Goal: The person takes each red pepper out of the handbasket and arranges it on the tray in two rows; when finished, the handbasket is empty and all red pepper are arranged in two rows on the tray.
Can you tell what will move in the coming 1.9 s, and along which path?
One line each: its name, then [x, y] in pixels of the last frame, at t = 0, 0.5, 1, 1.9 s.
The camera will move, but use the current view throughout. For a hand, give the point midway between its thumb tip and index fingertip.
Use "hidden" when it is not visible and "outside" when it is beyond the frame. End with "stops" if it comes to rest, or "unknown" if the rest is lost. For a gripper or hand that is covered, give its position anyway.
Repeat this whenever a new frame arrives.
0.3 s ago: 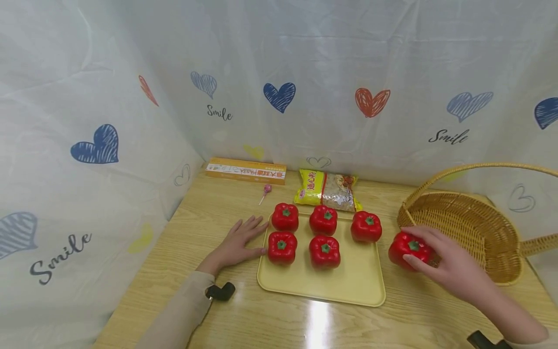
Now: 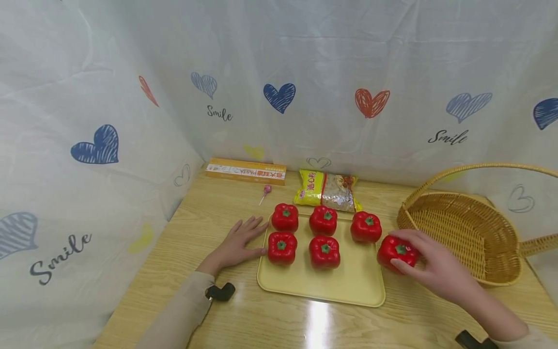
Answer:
red bell pepper: [398, 253] [382, 256] [370, 257] [365, 257]
right hand: [390, 251] [374, 254] [362, 256] [359, 255]

